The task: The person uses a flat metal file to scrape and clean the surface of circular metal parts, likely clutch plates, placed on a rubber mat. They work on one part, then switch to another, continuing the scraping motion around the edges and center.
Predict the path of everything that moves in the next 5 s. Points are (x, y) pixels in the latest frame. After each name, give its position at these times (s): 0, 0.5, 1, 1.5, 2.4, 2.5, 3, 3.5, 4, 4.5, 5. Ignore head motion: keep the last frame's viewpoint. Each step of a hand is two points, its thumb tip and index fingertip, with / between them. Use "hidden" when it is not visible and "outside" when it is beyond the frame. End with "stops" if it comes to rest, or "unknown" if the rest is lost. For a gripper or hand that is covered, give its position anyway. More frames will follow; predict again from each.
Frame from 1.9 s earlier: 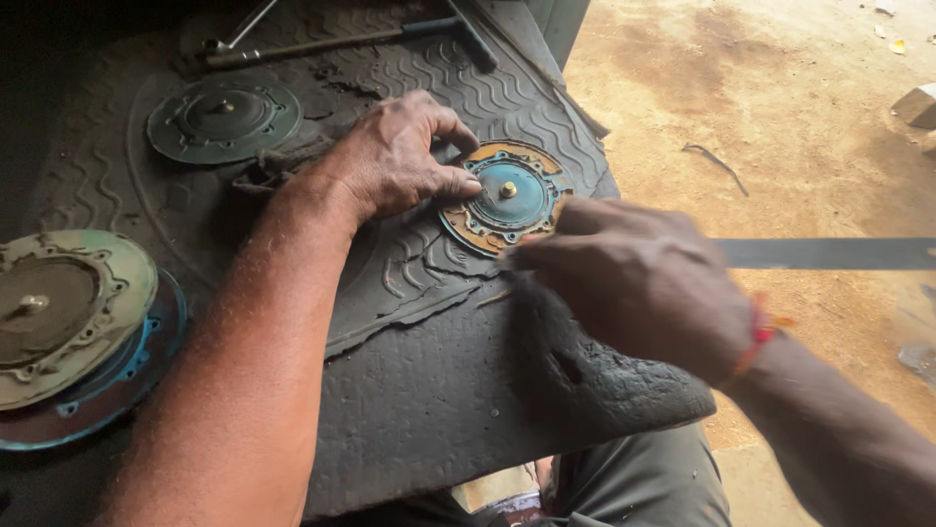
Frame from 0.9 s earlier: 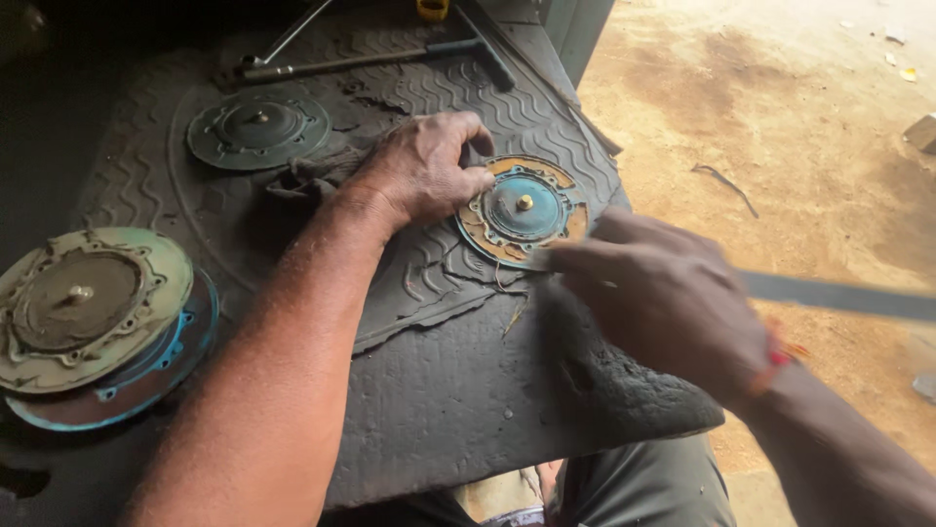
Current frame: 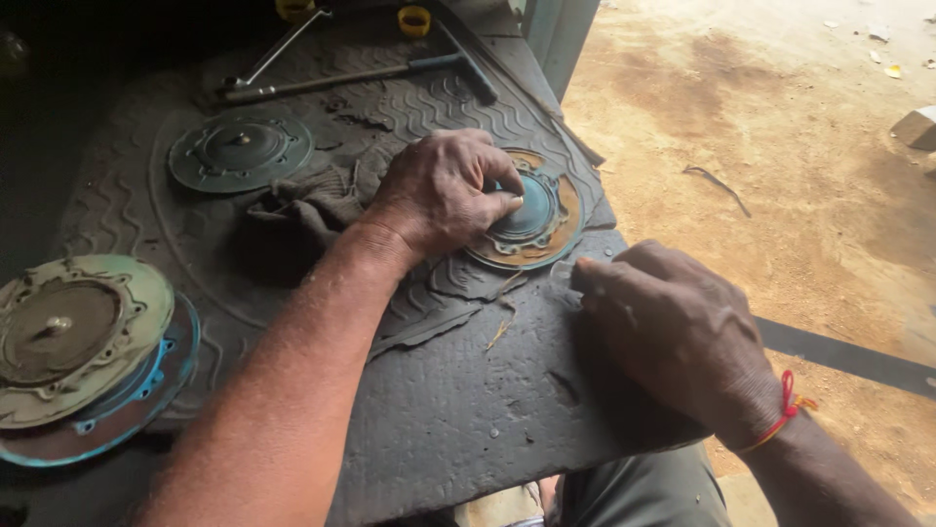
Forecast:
flat metal hacksaw blade: (763, 334) (765, 283) (743, 269) (760, 280) (724, 255) (731, 253) (777, 297) (808, 321) (788, 226) (755, 177) (756, 186)
left hand: (513, 206)/(513, 196) (518, 222)/(513, 185) (522, 221)/(516, 185) (519, 222)/(509, 191) (527, 220)/(519, 186) (527, 221)/(519, 186) (529, 211)/(528, 194) (539, 195)/(531, 190) (513, 203)/(505, 195) (510, 210)/(510, 184) (510, 210)/(511, 184)
right hand: (596, 301)/(584, 276) (586, 286)/(567, 273) (561, 283)/(542, 272) (550, 287)/(538, 277) (534, 280)/(519, 271) (528, 280)/(512, 270) (586, 292)/(575, 278) (621, 300)/(615, 282) (609, 233)/(596, 224) (583, 231)/(575, 221) (586, 234)/(578, 224)

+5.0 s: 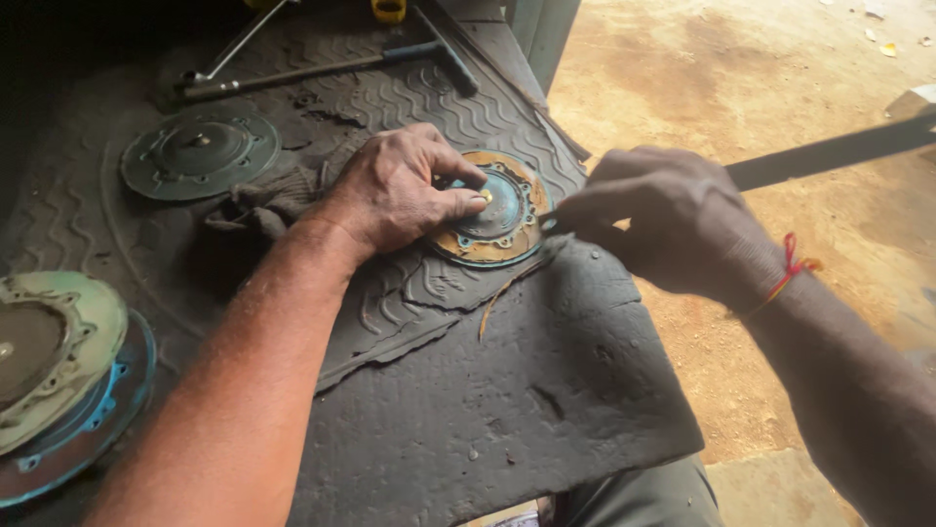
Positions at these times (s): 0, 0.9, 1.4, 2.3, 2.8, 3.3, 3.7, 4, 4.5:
flat metal hacksaw blade: (743, 176) (753, 184) (754, 190) (752, 218) (731, 225) (740, 229) (728, 233) (709, 232) (723, 236)
right hand: (561, 234)/(552, 223) (566, 233)/(557, 228) (562, 234)/(554, 234) (547, 242)/(539, 242) (556, 244)/(543, 246) (539, 249)/(534, 247) (531, 246)/(525, 247) (526, 246)/(516, 249) (529, 246)/(525, 244)

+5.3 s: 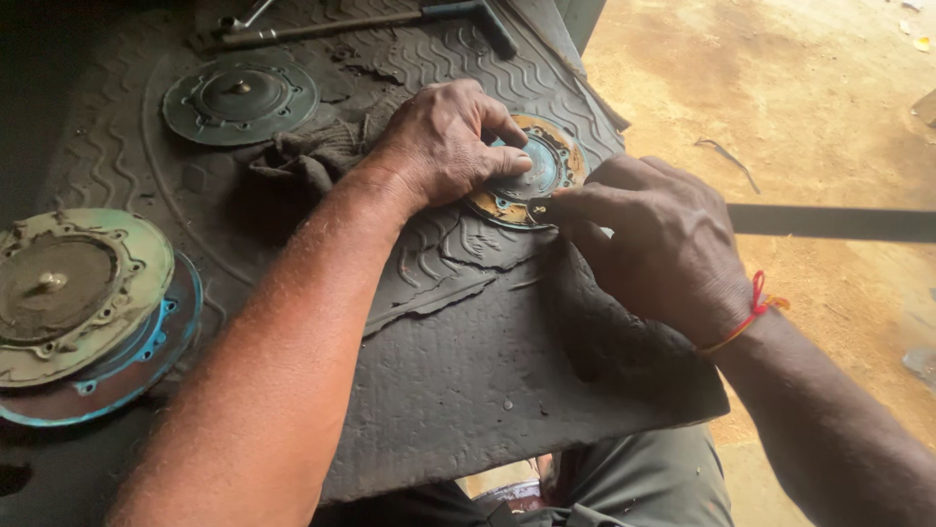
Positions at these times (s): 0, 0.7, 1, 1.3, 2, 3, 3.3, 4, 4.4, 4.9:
flat metal hacksaw blade: (743, 220) (711, 225) (711, 222) (713, 228) (711, 225) (724, 231) (724, 232) (726, 236) (728, 238) (768, 242)
thin strip of gasket scrap: (531, 281) (531, 281) (531, 281) (531, 281) (531, 281) (482, 251) (480, 261) (495, 223) hidden hidden
left hand: (526, 171)/(519, 140) (524, 158)/(516, 132) (524, 156)/(516, 130) (522, 158)/(516, 132) (524, 156)/(515, 130) (530, 211)/(516, 196) (525, 223)/(516, 197) (529, 163)/(525, 154) (500, 109)/(530, 101) (511, 161)/(500, 126)
right hand: (567, 221)/(554, 214) (570, 210)/(559, 202) (566, 210)/(556, 200) (568, 212)/(557, 202) (565, 203)/(556, 198) (613, 186)/(612, 167) (604, 193)/(601, 168) (600, 192)/(598, 172) (596, 202)/(591, 181) (584, 218)/(573, 206)

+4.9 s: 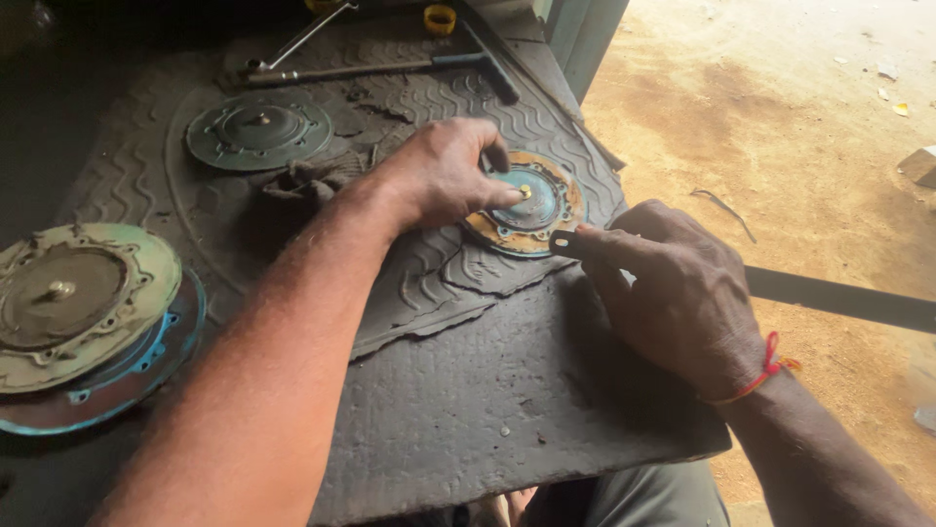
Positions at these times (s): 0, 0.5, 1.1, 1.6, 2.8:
flat metal hacksaw blade: (758, 283) (746, 282) (742, 269) (726, 274) (716, 239)
right hand: (582, 255)/(572, 243) (573, 254)/(556, 251) (563, 257)/(537, 254) (554, 263)/(531, 260) (529, 242)/(512, 239)

